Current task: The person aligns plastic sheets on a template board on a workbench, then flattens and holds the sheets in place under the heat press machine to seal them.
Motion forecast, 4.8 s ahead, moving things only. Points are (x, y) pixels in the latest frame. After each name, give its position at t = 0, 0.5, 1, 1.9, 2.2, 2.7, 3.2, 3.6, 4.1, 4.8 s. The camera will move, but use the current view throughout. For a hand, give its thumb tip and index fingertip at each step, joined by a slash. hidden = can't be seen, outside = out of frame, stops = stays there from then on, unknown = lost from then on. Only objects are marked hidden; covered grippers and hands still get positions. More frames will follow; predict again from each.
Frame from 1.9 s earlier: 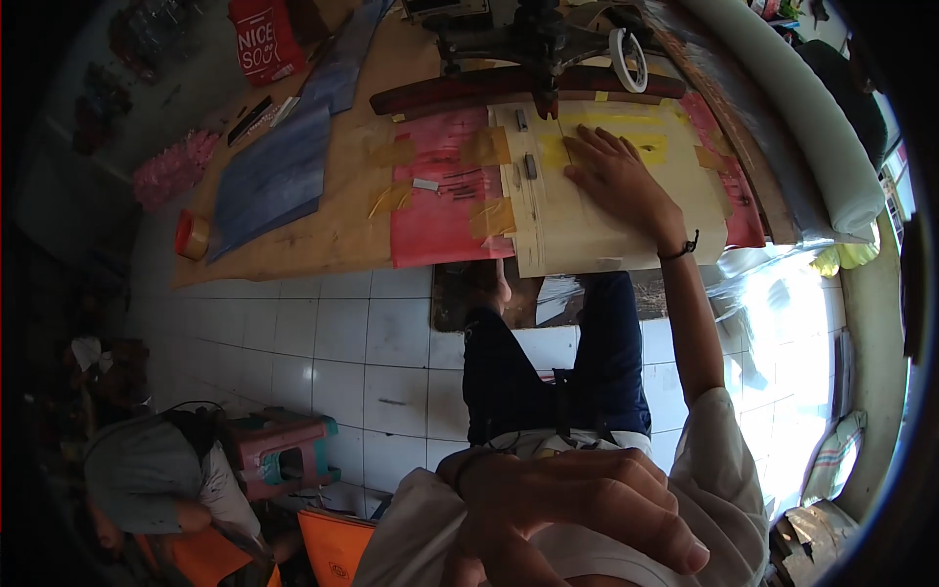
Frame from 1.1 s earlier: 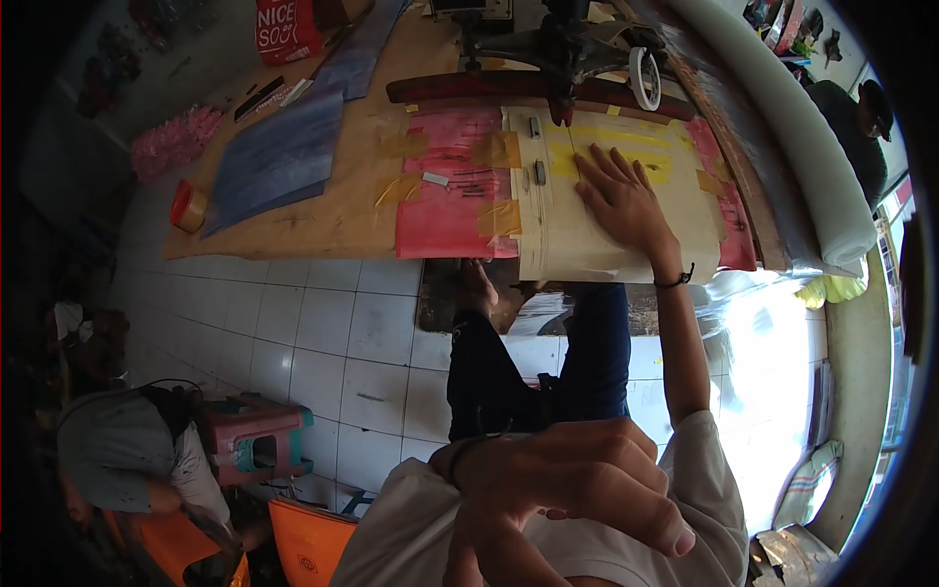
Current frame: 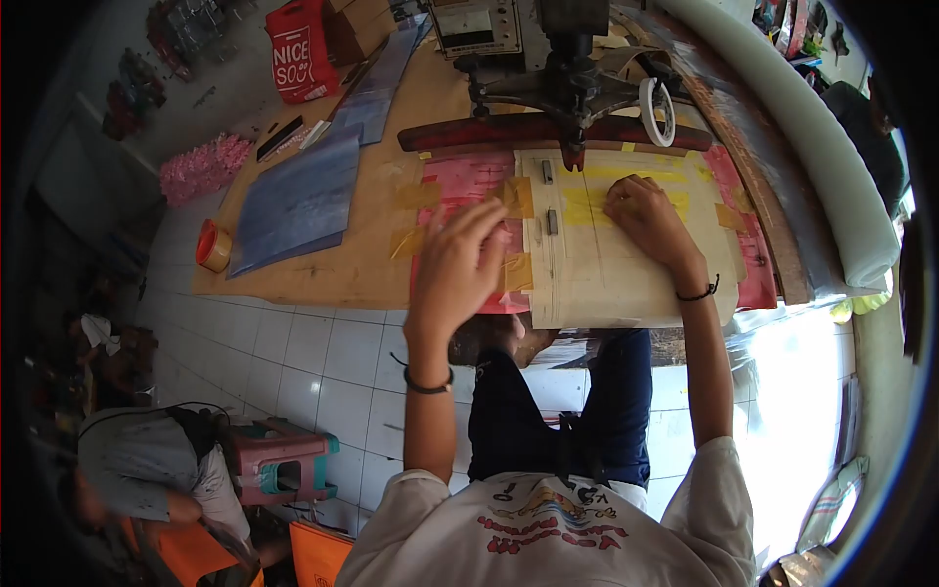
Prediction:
clear plastic sheet: (638, 252) (637, 255) (641, 261) (629, 261) (629, 263) (633, 260) (621, 265) (613, 265) (610, 262) (626, 262)
left hand: (501, 234)/(500, 210) (417, 264)/(408, 232) (602, 264)/(595, 221) (606, 263)/(582, 212) (608, 266)/(581, 212) (610, 276)/(596, 227) (601, 254)/(577, 213) (587, 248)/(578, 217) (592, 250)/(579, 219) (595, 252)/(582, 221)
right hand: (613, 209)/(614, 203) (613, 207)/(615, 201) (626, 229)/(608, 221) (643, 245)/(647, 225) (625, 277)/(628, 244) (620, 213)/(624, 190) (581, 186)/(584, 166) (569, 176)/(571, 160) (556, 170)/(566, 163) (640, 257)/(634, 246)

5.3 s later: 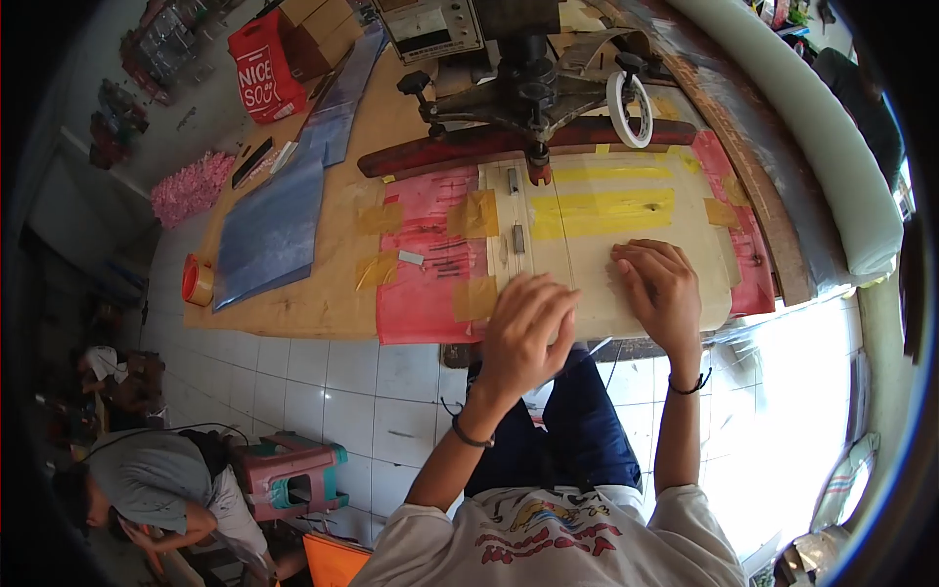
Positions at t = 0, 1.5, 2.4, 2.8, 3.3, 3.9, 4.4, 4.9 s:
clear plastic sheet: (609, 271) (610, 272) (610, 272) (608, 271) (605, 281) (612, 425) (585, 403) (704, 278)
clear plastic offcut strip: hidden hidden hidden hidden hidden (577, 432) (329, 521) hidden
left hand: (566, 312)/(574, 285) (539, 421)/(539, 405) (530, 283)/(524, 245) (530, 279)/(523, 243) (539, 302)/(524, 278) (571, 438)/(571, 430) (193, 538)/(193, 547) (567, 431)/(573, 403)
right hand: (624, 263)/(622, 257) (637, 304)/(633, 296) (597, 263)/(605, 228) (565, 237)/(562, 201) (578, 258)/(588, 227) (554, 430)/(601, 367) (565, 383)/(563, 381) (645, 382)/(663, 366)

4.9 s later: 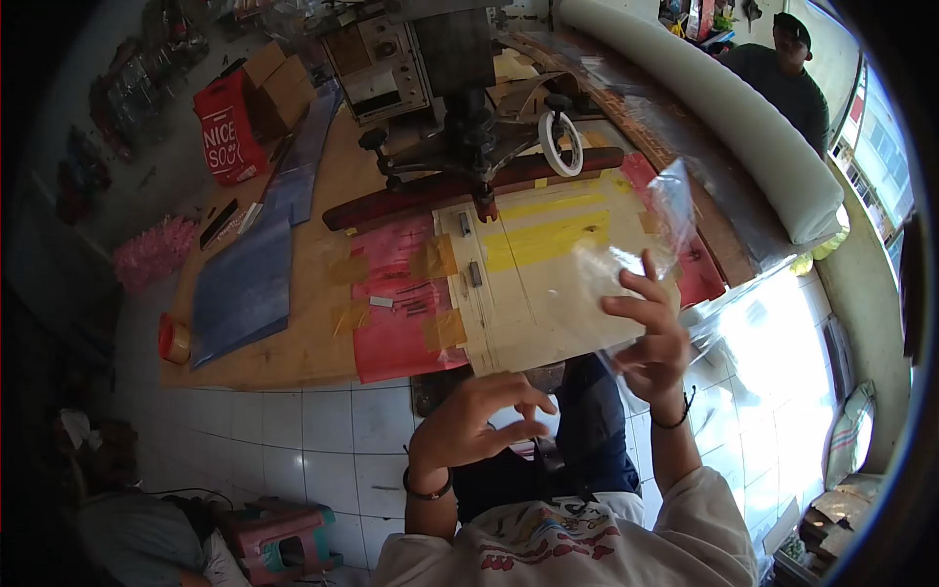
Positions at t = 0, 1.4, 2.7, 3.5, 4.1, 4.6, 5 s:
clear plastic sheet: (638, 271) (544, 313) (538, 301) (534, 308) (535, 308) (538, 310) (555, 295)
left hand: (545, 423)/(546, 400) (545, 328)/(531, 293) (547, 329)/(525, 290) (538, 320)/(522, 292) (538, 320)/(525, 293) (522, 308)/(518, 300) (522, 306)/(519, 299)
right hand: (602, 361)/(614, 344) (500, 242)/(495, 220) (472, 221)/(470, 206) (482, 221)/(481, 205) (472, 215)/(468, 199) (490, 230)/(483, 213) (553, 258)/(547, 233)

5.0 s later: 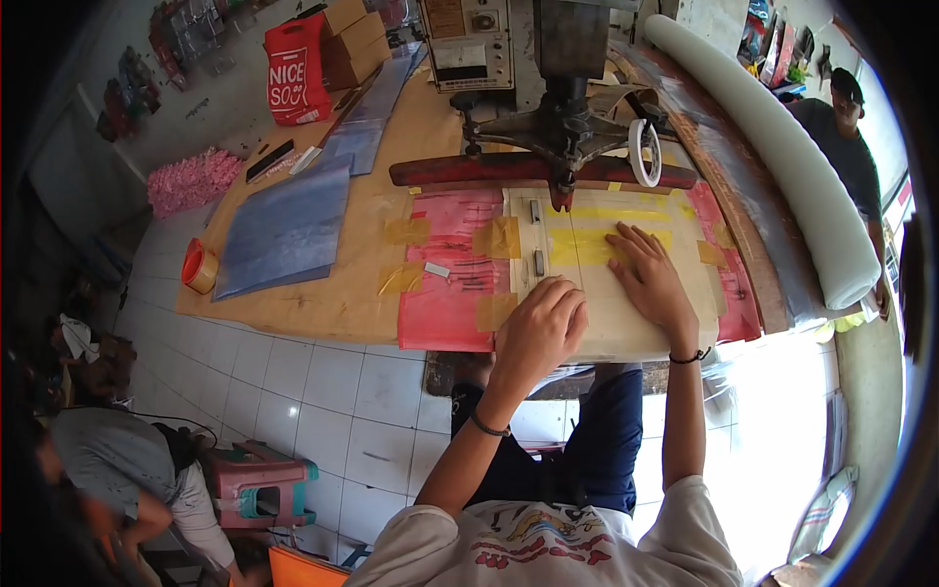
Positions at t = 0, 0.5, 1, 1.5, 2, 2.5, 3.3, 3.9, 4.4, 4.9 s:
left hand: (582, 305)/(580, 297) (551, 303)/(551, 283) (547, 321)/(540, 289) stops
right hand: (617, 264)/(614, 239) (609, 269)/(614, 238) (602, 285)/(615, 240) (601, 286)/(614, 240) (603, 282)/(614, 238) (603, 283)/(615, 241) (604, 282)/(615, 241) (611, 278)/(617, 247) (611, 276)/(616, 246) (600, 257)/(597, 228)

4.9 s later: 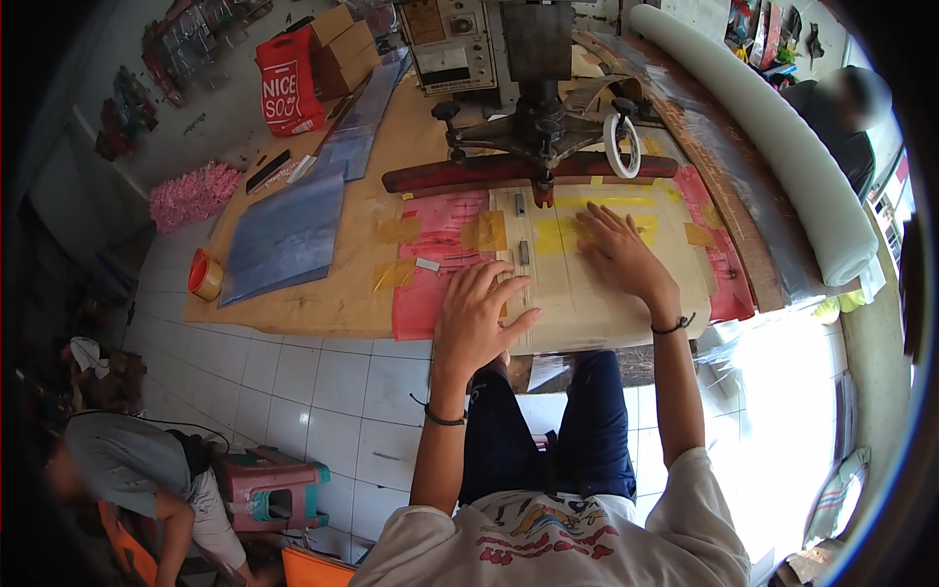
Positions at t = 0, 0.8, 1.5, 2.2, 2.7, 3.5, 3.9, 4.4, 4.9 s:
clear plastic sheet: (599, 285) (592, 294) (591, 290) (593, 290) (591, 290) (568, 296) (564, 300) stops
left hand: (536, 311)/(524, 280) (538, 333)/(539, 299) (537, 329)/(537, 296) (536, 329)/(537, 296) (540, 325)/(537, 289) (542, 323)/(533, 285) (542, 329)/(534, 287) (542, 328)/(533, 286) (539, 317)/(534, 273)
right hand: (584, 244)/(581, 216) (562, 251)/(565, 224) (562, 278)/(562, 260) (598, 288)/(606, 247) (575, 303)/(575, 258) (538, 211)/(545, 188) (526, 206)/(531, 184) (513, 200)/(526, 178) (564, 302)/(563, 280)

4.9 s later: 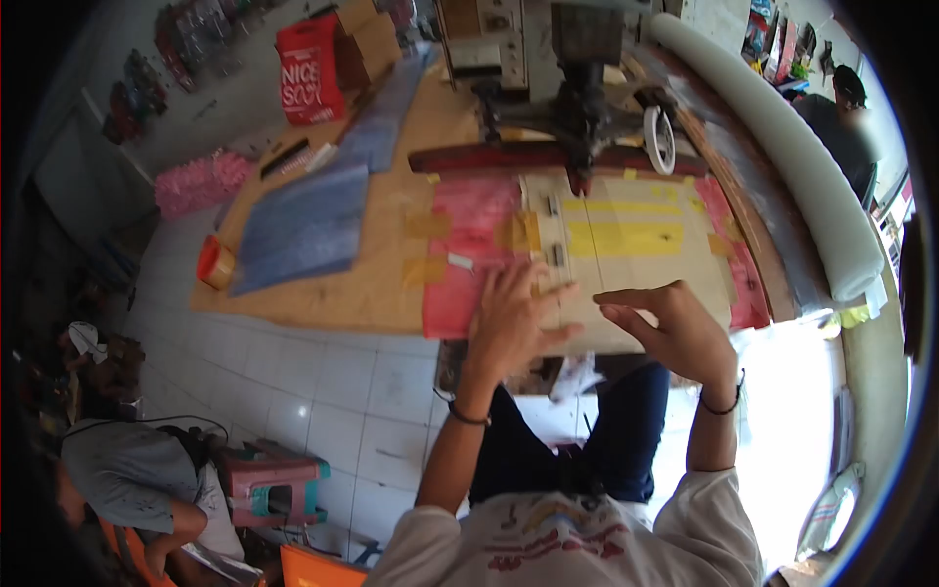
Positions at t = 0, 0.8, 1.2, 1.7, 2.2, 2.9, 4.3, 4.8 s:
clear plastic sheet: (594, 305) (600, 305) (597, 302) (599, 303) (600, 304) (621, 302) stops
right hand: (612, 305)/(609, 282) (558, 229)/(568, 196) (541, 212)/(556, 183) (547, 211)/(564, 183) (543, 210)/(557, 183) (633, 292)/(628, 267) unknown

